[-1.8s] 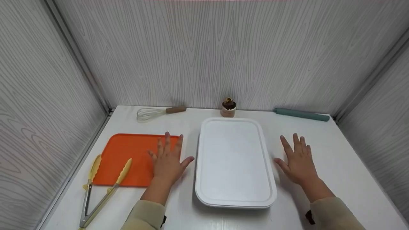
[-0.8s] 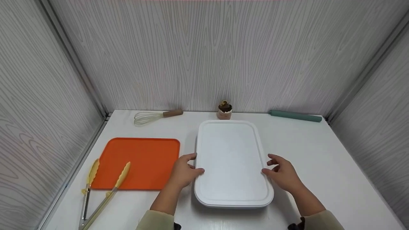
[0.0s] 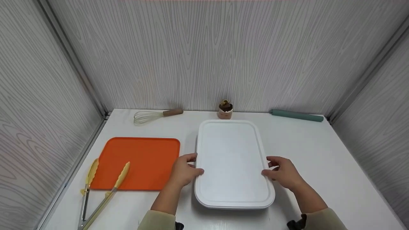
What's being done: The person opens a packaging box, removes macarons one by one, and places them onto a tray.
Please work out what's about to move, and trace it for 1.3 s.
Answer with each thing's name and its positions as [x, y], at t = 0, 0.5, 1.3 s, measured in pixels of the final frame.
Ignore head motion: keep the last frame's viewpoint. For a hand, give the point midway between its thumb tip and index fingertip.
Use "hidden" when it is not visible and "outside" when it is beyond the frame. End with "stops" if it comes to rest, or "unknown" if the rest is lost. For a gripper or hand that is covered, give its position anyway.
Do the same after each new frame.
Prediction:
white plastic box lid: [232, 162] [233, 162] [241, 155]
left hand: [197, 158] [198, 157] [204, 151]
right hand: [261, 162] [261, 162] [271, 154]

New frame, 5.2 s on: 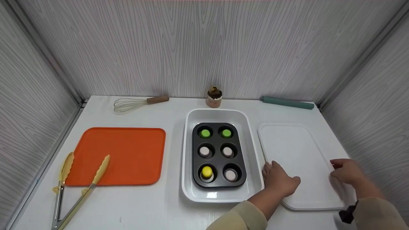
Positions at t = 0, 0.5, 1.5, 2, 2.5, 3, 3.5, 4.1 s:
left hand: [281, 165] [280, 167] [268, 137] [208, 126] [149, 128] [100, 145] [70, 175] [68, 186]
right hand: [330, 164] [328, 166] [309, 142] [264, 152] [255, 168] [254, 172] stops

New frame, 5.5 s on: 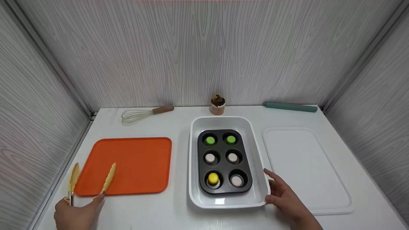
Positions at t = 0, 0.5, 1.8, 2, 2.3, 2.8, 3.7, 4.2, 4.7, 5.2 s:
yellow-tipped metal tongs: [86, 194] [87, 192] [117, 171] [135, 170] [165, 167] [197, 167] [218, 175] [218, 178] [221, 177] [227, 178]
left hand: [83, 196] [86, 195] [116, 171] [134, 169] [162, 165] [192, 168] [215, 174] [217, 176] [217, 177] [221, 171]

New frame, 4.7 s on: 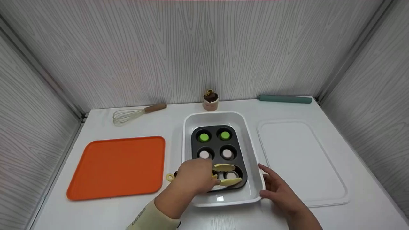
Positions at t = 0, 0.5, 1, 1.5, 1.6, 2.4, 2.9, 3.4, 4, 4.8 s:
yellow-tipped metal tongs: [213, 176] [220, 176] [218, 178] [215, 178] [215, 179] [214, 178] [219, 177] [218, 178] [214, 175] [183, 160]
pale pink macaron: [231, 176] [231, 176] [231, 176] [231, 176] [231, 176] [234, 174] [235, 174] [236, 172] [234, 169] [206, 145]
left hand: [211, 175] [215, 168] [214, 176] [213, 177] [212, 178] [212, 178] [215, 178] [215, 180] [212, 175] [181, 157]

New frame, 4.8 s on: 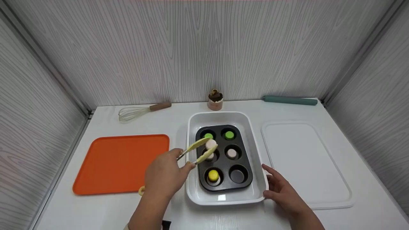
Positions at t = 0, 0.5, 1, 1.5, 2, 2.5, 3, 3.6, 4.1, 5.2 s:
yellow-tipped metal tongs: [188, 158] [162, 151] [144, 147] [139, 152] [140, 154] [142, 154] [146, 148] [183, 141] [208, 139] [220, 154]
pale pink macaron: [211, 144] [183, 135] [162, 133] [157, 139] stops
left hand: [186, 156] [160, 149] [142, 146] [137, 152] [137, 154] [139, 154] [145, 147] [178, 138] [206, 138] [216, 153]

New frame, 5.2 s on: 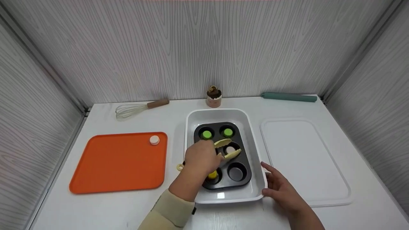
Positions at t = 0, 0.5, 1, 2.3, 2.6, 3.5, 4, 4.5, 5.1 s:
yellow-tipped metal tongs: [219, 152] [221, 152] [224, 153] [226, 152] [225, 151] [184, 133] [152, 131] [124, 135] [117, 145]
pale pink macaron: [230, 150] [230, 150] [230, 150] [231, 150] [232, 149] [200, 126] [167, 121] [136, 126] [128, 139]
left hand: [214, 151] [215, 151] [216, 151] [218, 153] [219, 151] [180, 134] [147, 131] [119, 137] [115, 149]

